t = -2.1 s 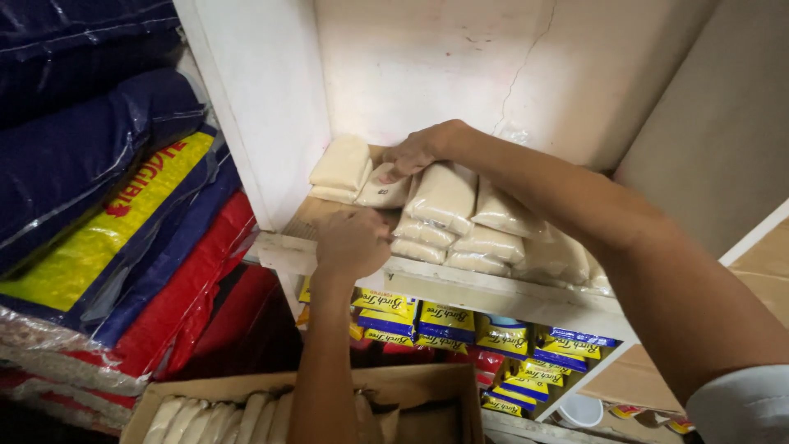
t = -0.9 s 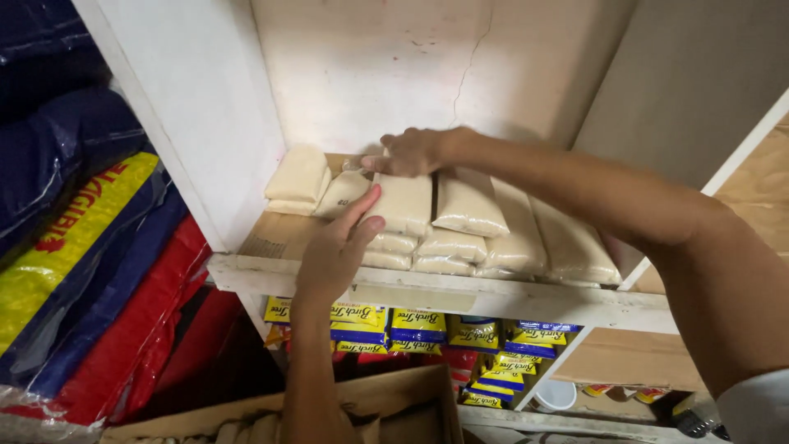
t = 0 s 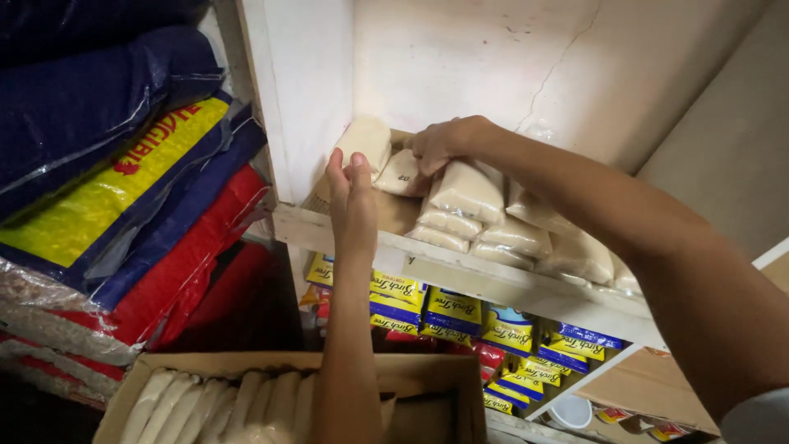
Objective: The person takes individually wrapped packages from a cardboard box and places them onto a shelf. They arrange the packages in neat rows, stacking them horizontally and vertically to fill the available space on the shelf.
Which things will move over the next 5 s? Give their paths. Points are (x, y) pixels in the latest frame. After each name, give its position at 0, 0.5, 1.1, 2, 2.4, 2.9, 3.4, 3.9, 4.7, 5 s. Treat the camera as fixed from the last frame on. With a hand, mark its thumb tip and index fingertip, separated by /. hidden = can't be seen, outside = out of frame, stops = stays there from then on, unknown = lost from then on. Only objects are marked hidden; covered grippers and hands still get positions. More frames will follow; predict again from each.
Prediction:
small sugar packet with dark mark: (401, 175) (404, 171) (420, 179) stops
small cream sugar packet: hidden hidden hidden hidden outside outside outside (299, 431) outside (340, 443)
left hand: (357, 158)/(339, 151) (345, 160)/(315, 154) (341, 165)/(316, 153) (290, 341)/(295, 323) (262, 430)/(260, 421) outside outside (339, 441)/(328, 421) outside/(320, 420) outside/(328, 419)
right hand: (416, 182)/(404, 153) (410, 191)/(409, 160) (387, 149)/(389, 117) (317, 368)/(316, 350) (335, 423)/(317, 409) (323, 443)/(318, 433) outside/(296, 415) (319, 415)/(308, 396) (327, 400)/(306, 382) (331, 407)/(316, 398)

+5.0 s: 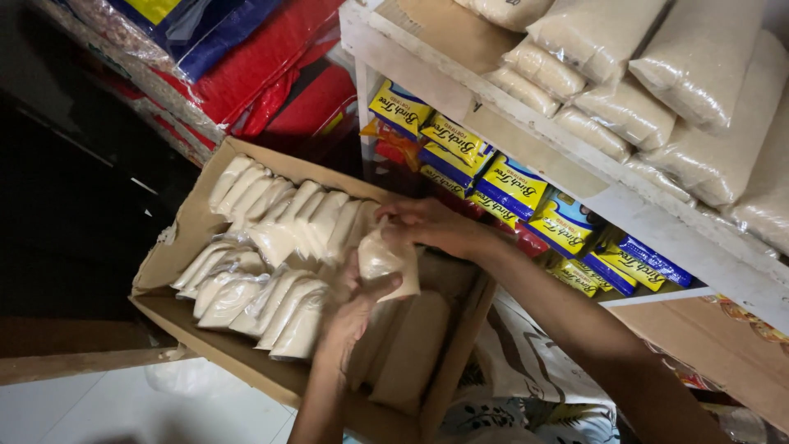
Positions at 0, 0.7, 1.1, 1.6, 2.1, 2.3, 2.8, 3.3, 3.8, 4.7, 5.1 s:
small cream sugar packet: (388, 263) (378, 204) (388, 20) outside outside outside outside outside outside outside outside
left hand: (399, 277)/(385, 243) (369, 231)/(363, 224) (371, 86)/(370, 46) outside outside outside outside outside outside outside outside
right hand: (390, 232)/(380, 221) (395, 175)/(396, 154) outside outside outside outside outside outside outside outside outside

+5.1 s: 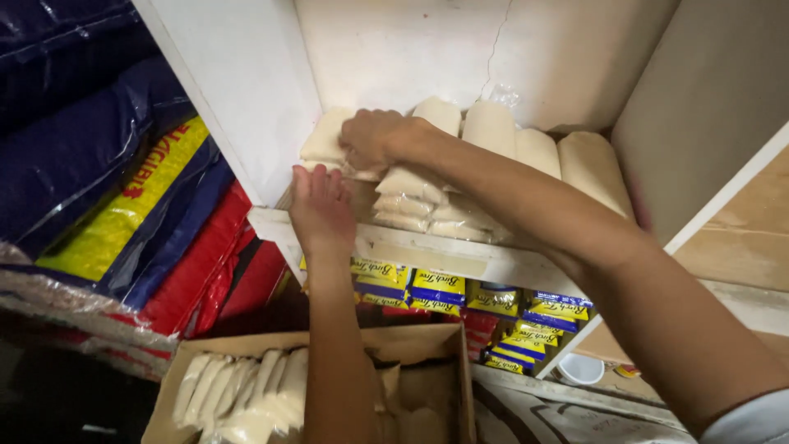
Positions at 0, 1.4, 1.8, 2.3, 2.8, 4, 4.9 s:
small cream sugar packet: hidden (363, 406) (365, 400) (369, 391) (354, 403) (346, 380) (366, 395)
left hand: (293, 175)/(308, 166) (344, 389)/(318, 372) (348, 389)/(315, 373) (362, 414)/(347, 387) (348, 409)/(324, 393) (347, 397)/(330, 380) (367, 407)/(356, 393)
right hand: (354, 169)/(344, 152) (361, 400)/(350, 391) (371, 398)/(354, 384) (379, 384)/(351, 359) (364, 397)/(352, 372) (363, 358)/(355, 343) (372, 363)/(365, 358)

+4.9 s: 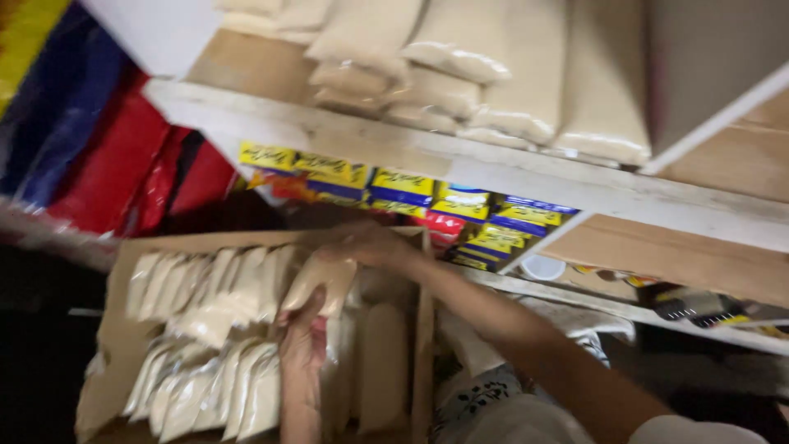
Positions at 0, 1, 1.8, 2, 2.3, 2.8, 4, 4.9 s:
small cream sugar packet: (320, 284) (283, 268) outside outside outside outside outside outside
left hand: (322, 294)/(311, 281) (274, 279)/(279, 255) outside outside outside outside outside (126, 175)/(143, 114)
right hand: (324, 255)/(318, 248) (302, 252)/(296, 231) outside outside outside outside outside (199, 140)/(172, 112)

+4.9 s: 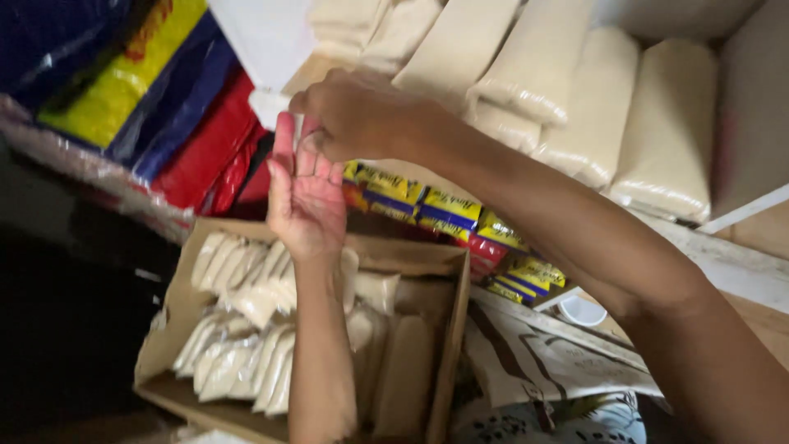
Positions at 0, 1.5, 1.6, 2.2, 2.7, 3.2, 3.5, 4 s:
small cream sugar packet: hidden (306, 336) (303, 335) (311, 324) (362, 307) (365, 297) (371, 301) (364, 280)
left hand: (264, 166)/(281, 119) (318, 347)/(291, 327) (317, 350)/(292, 333) (323, 334)/(302, 315) (370, 308)/(355, 293) (361, 303)/(350, 286) (354, 296)/(358, 284) (360, 300)/(346, 275)
right hand: (323, 147)/(306, 122) (377, 292)/(363, 285) (377, 290)/(363, 283) (359, 306)/(342, 278) (361, 283)/(352, 274) (364, 284)/(356, 276) (363, 283)/(356, 276) (370, 253)/(358, 254)

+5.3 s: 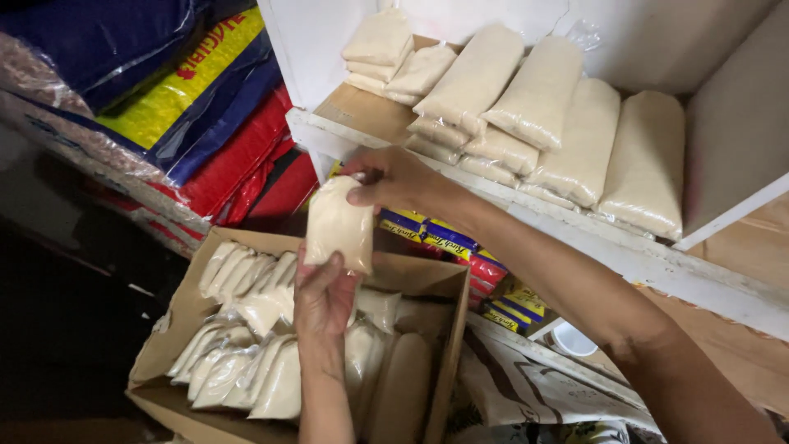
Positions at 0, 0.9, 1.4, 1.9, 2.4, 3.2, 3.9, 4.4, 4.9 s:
small cream sugar packet: (340, 226) (374, 53) (406, 59) (413, 57) (405, 59) (398, 49) (414, 61) (408, 67) (405, 66)
left hand: (341, 255)/(327, 225) (331, 92)/(340, 81) (338, 74)/(379, 79) (340, 64)/(383, 71) (342, 60)/(385, 69) (400, 48)/(372, 49) (402, 71)/(364, 51) (354, 54)/(342, 58) (347, 53)/(350, 54)
right hand: (350, 196)/(343, 180) (410, 10)/(394, 4) (434, 27)/(421, 30) (421, 40)/(418, 36) (416, 76)/(414, 42) (407, 67)/(405, 54) (413, 55)/(413, 28) (393, 51)/(376, 22) (395, 71)/(394, 46)

